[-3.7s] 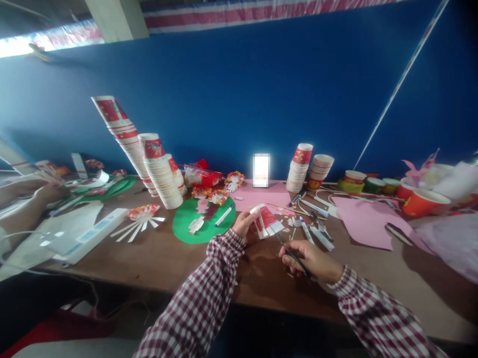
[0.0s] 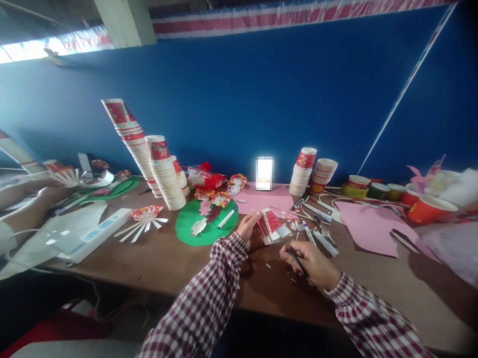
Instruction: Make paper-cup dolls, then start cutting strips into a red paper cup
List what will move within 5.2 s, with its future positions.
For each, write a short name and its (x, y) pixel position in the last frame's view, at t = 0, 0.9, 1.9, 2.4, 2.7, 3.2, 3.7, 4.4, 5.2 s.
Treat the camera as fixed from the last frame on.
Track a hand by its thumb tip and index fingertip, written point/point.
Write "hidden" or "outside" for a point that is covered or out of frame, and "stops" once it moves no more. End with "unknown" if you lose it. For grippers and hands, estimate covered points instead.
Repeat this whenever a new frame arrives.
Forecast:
black-handled scissors: (291, 253) (289, 249) (290, 249) (291, 250) (292, 254) (306, 233) (290, 224) (294, 230) (291, 230)
left hand: (262, 212)/(266, 216) (264, 214)/(265, 218) (268, 216)/(270, 221) (269, 217)/(271, 222) (267, 215)/(269, 219) (253, 207)/(258, 209) (258, 208)/(270, 214) unknown
right hand: (281, 256)/(283, 259) (279, 253)/(282, 258) (279, 252)/(291, 260) (280, 253)/(284, 256) (281, 257)/(283, 259) (298, 239)/(294, 235) (280, 225)/(276, 223) (283, 225)/(280, 227) (285, 225)/(283, 229)

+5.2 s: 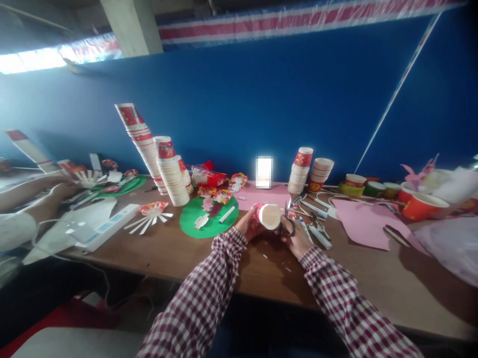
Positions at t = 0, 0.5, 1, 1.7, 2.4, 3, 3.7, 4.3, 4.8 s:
red and white paper cup with cut strips: (268, 216) (268, 214) (261, 209) (255, 208) (266, 210) (267, 213) (263, 215) stops
left hand: (256, 206)/(267, 210) (257, 207)/(267, 209) (253, 205)/(259, 207) (246, 203)/(256, 203) (257, 206)/(268, 207) (260, 212)/(268, 207) stops
right hand: (281, 218)/(279, 222) (277, 220)/(277, 223) (276, 220)/(275, 222) (275, 221)/(277, 222) (273, 224)/(276, 218) stops

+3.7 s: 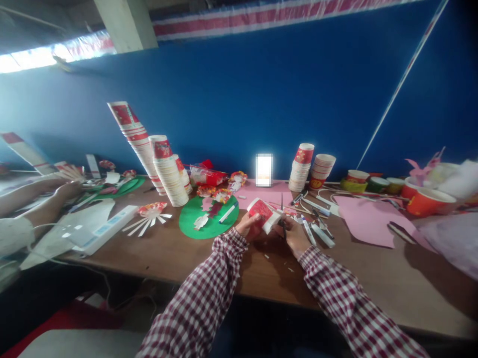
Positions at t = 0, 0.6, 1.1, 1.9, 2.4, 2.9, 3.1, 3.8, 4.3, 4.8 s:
red and white paper cup with cut strips: (264, 215) (264, 216) (264, 215) (256, 210) stops
left hand: (261, 215)/(267, 208) (261, 215)/(268, 210) (261, 212)/(268, 209) (249, 202)/(261, 206) stops
right hand: (273, 226)/(272, 217) (272, 227)/(273, 219) (274, 225)/(276, 220) (273, 225)/(279, 219) (278, 224)/(290, 231) (277, 225)/(288, 231) (276, 226)/(287, 227) (281, 224)/(290, 224) (281, 227)/(289, 230) (279, 233)/(283, 225)

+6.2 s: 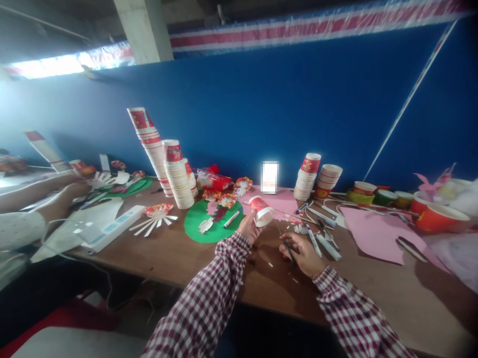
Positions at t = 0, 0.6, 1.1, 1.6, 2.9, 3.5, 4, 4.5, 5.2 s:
red and white paper cup with cut strips: (261, 211) (264, 210) (269, 213) (271, 215) (271, 216) (270, 217) (270, 218) (271, 221) (274, 222)
left hand: (255, 208)/(262, 210) (261, 211)/(264, 210) (266, 215)/(267, 213) (268, 217)/(269, 214) (268, 217)/(270, 215) (268, 216)/(268, 210) (269, 216)/(263, 206) (271, 218)/(265, 206) (274, 220)/(267, 208)

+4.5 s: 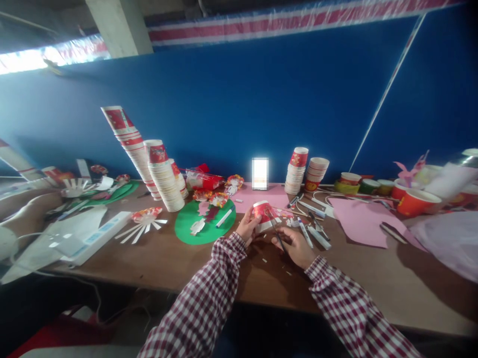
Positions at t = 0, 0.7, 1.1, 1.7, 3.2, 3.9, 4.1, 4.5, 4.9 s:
red and white paper cup with cut strips: (263, 217) (266, 218) (266, 218) (266, 219) (249, 208) (254, 208) (250, 206) (253, 206) (258, 209)
black-handled scissors: (276, 234) (277, 232) (277, 232) (277, 233) (277, 243) stops
left hand: (262, 215)/(256, 203) (265, 217)/(259, 204) (265, 217)/(260, 205) (265, 217)/(259, 205) (245, 206)/(253, 207) (251, 208)/(261, 214) (244, 205)/(255, 208) (248, 206)/(257, 209) (254, 211)/(260, 211)

